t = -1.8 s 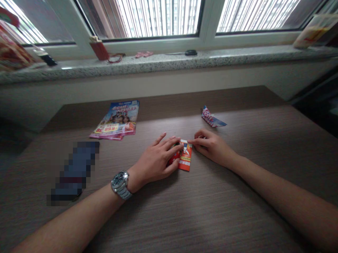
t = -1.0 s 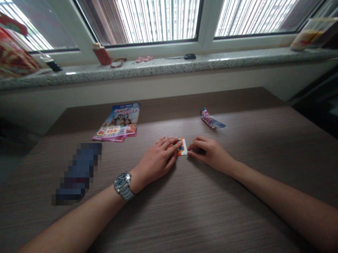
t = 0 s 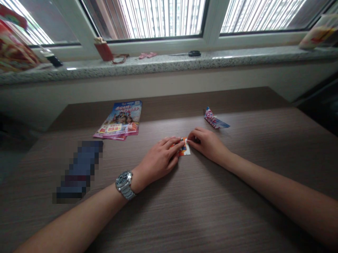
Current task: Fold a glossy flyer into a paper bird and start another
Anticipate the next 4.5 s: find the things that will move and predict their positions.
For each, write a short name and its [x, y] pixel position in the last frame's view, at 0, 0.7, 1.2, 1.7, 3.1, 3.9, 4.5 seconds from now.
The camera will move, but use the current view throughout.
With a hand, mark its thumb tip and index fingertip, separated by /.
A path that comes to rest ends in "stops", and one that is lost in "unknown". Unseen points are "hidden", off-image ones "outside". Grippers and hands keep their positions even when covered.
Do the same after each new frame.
red and white glossy flyer: [182, 148] [182, 147] [183, 149] [176, 146] [179, 141] stops
left hand: [179, 155]/[188, 144] [179, 155]/[187, 144] [176, 157]/[189, 146] [184, 164]/[190, 151] [180, 159]/[185, 148] [179, 155]/[182, 149] [173, 152]/[186, 139]
right hand: [188, 141]/[190, 143] [188, 137]/[190, 138] [192, 147]/[186, 144] [192, 148]/[187, 145] [191, 153]/[185, 148] [194, 151]/[187, 148] [192, 155]/[186, 154]

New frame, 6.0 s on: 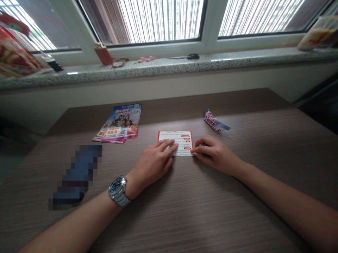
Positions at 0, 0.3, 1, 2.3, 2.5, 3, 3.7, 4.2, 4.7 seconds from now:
red and white glossy flyer: [176, 143] [177, 143] [178, 144] [179, 143] [179, 143] [180, 145] stops
left hand: [171, 157]/[179, 146] [177, 159]/[183, 147] [178, 159]/[182, 148] [179, 163]/[186, 154] [180, 164]/[187, 156] [181, 168]/[188, 158] [183, 170]/[195, 158] [185, 172]/[194, 158] [184, 172]/[192, 158]
right hand: [195, 155]/[191, 154] [194, 154]/[185, 144] [193, 156]/[185, 146] [196, 154]/[193, 154] [197, 154]/[194, 153] [201, 149]/[196, 149] [194, 145]/[192, 144] [195, 146]/[191, 144] [197, 158]/[187, 149]

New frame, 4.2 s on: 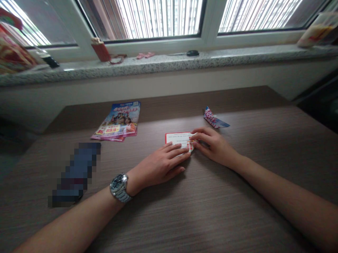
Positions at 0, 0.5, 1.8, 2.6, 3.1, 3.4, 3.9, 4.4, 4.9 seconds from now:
left hand: [184, 169]/[193, 155] [183, 169]/[192, 155] [182, 169]/[189, 154] [180, 173]/[189, 159] [180, 171]/[187, 160] [178, 171]/[187, 160] [179, 174]/[187, 158] [179, 172]/[187, 159] [179, 170]/[187, 158]
right hand: [194, 144]/[190, 141] [196, 156]/[186, 147] [195, 157]/[183, 145] [195, 160]/[182, 148] [196, 162]/[184, 154] stops

